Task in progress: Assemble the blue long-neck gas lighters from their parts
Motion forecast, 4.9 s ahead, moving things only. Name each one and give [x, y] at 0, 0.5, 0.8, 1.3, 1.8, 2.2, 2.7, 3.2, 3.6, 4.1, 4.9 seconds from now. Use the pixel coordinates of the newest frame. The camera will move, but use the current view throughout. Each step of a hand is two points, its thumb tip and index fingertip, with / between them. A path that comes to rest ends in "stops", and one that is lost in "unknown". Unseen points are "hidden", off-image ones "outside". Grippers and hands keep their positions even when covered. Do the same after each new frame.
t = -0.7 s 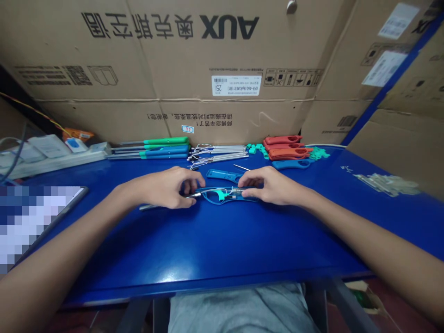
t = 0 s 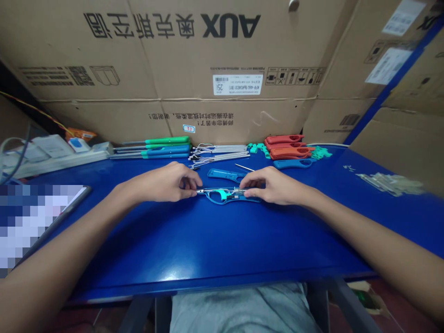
left hand: [197, 194]/[200, 193] [199, 193]/[199, 195] [199, 192]/[200, 194] [196, 194]/[198, 197] [216, 200]/[216, 191] [216, 202]/[218, 192] [217, 201]/[218, 193] [217, 201]/[218, 194] [217, 201]/[220, 194] [216, 200]/[216, 193] [213, 202]/[214, 194]
right hand: [244, 194]/[239, 192] [244, 193]/[239, 194] [244, 193]/[239, 194] [242, 194]/[238, 195] [242, 194]/[236, 194] [242, 194]/[236, 195] [242, 194]/[237, 195] [242, 192]/[234, 189] [229, 211]/[222, 195] [230, 210]/[224, 194] [230, 207]/[223, 192]

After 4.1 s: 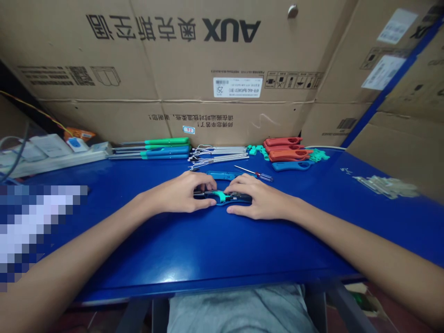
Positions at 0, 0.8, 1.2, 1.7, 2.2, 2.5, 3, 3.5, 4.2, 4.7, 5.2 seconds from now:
left hand: [216, 201]/[215, 194] [213, 203]/[214, 195] [213, 203]/[216, 194] [211, 202]/[218, 195] [212, 202]/[216, 195] [212, 202]/[216, 194] [213, 202]/[215, 194] [213, 202]/[216, 194] [214, 203]/[215, 194] [200, 194]/[202, 196] [200, 193]/[202, 196]
right hand: [229, 212]/[224, 196] [229, 208]/[222, 193] [230, 205]/[223, 195] [230, 205]/[221, 194] [230, 204]/[223, 196] [230, 204]/[226, 195] [231, 205]/[226, 192] [241, 194]/[235, 196] stops

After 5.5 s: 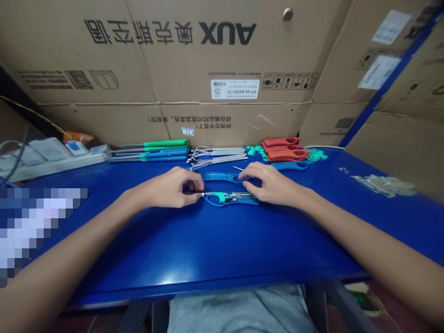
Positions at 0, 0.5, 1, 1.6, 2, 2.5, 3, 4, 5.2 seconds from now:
blue lighter cover shell: [223, 177] [225, 181] [227, 174] [225, 167] [230, 168] [246, 167] [232, 181] [228, 183] [228, 187]
left hand: [200, 197]/[203, 195] [208, 203]/[214, 196] [212, 197]/[213, 191] [210, 176]/[209, 163] [222, 186]/[210, 193] [223, 189]/[211, 198] [217, 184]/[220, 168] [214, 182]/[213, 179] [213, 188]/[212, 186]
right hand: [245, 184]/[238, 182] [247, 184]/[242, 186] [248, 172]/[247, 174] [247, 160]/[250, 163] [246, 162]/[242, 165] [236, 172]/[241, 176] [231, 195]/[237, 197] [236, 192]/[230, 182] [235, 192]/[228, 185]

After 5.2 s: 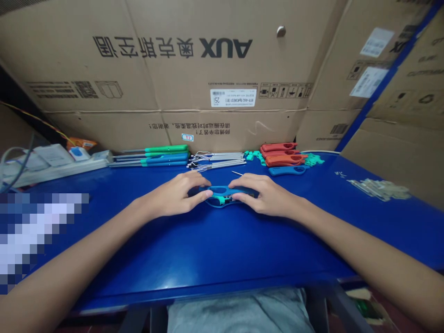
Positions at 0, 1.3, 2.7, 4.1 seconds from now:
blue lighter body with metal neck and green trigger: [223, 201] [222, 202] [222, 190] [222, 180]
blue lighter cover shell: [228, 191] [226, 198] [225, 186] [227, 177]
right hand: [234, 197]/[227, 190] [231, 206]/[224, 198] [237, 191]/[234, 190] [245, 183]/[243, 179]

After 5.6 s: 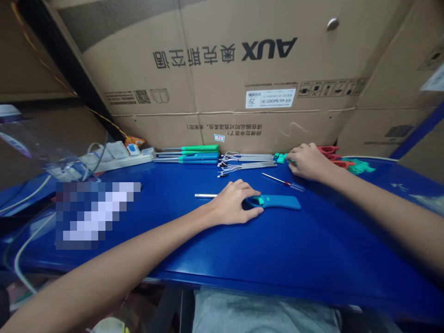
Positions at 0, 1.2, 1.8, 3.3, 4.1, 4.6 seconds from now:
blue lighter body with metal neck and green trigger: [264, 203] [272, 200] stops
blue lighter cover shell: [273, 200] [281, 198] [284, 200] stops
left hand: [262, 211]/[261, 196] [262, 195]/[261, 183] [261, 191]/[266, 188] [257, 188]/[257, 186] [260, 186]/[258, 191] [265, 192]/[266, 182]
right hand: [291, 163]/[290, 163] [270, 184]/[260, 174] [266, 185]/[267, 190] [270, 185]/[260, 185] [269, 187]/[264, 196] [268, 186]/[262, 187]

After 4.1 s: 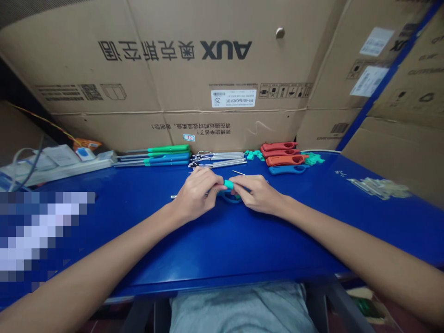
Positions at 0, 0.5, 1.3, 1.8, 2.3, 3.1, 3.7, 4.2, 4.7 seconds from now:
blue lighter body with metal neck and green trigger: [233, 198] [233, 198] [233, 198] [233, 198] [233, 198] [235, 196] [237, 193] [241, 187] [251, 176]
blue lighter cover shell: [239, 195] [239, 195] [239, 195] [239, 195] [239, 195] [240, 193] [241, 191] [246, 187] [256, 176]
small green collar cap: [229, 185] [228, 184] [230, 180] [228, 184] [225, 185] [205, 178] [222, 190] [205, 168] [196, 168]
left hand: [224, 184]/[223, 189] [230, 190]/[231, 180] [224, 182]/[223, 185] [223, 185]/[220, 189] [227, 188]/[228, 183] [205, 182]/[207, 179] [220, 195]/[221, 191] [204, 174]/[206, 169] [199, 173]/[197, 168]
right hand: [234, 184]/[231, 193] [233, 183]/[228, 185] [236, 181]/[229, 182] [235, 184]/[227, 186] [230, 188]/[226, 190] [227, 203]/[225, 192] [235, 199]/[231, 191] [238, 190]/[246, 194] [245, 179]/[251, 184]

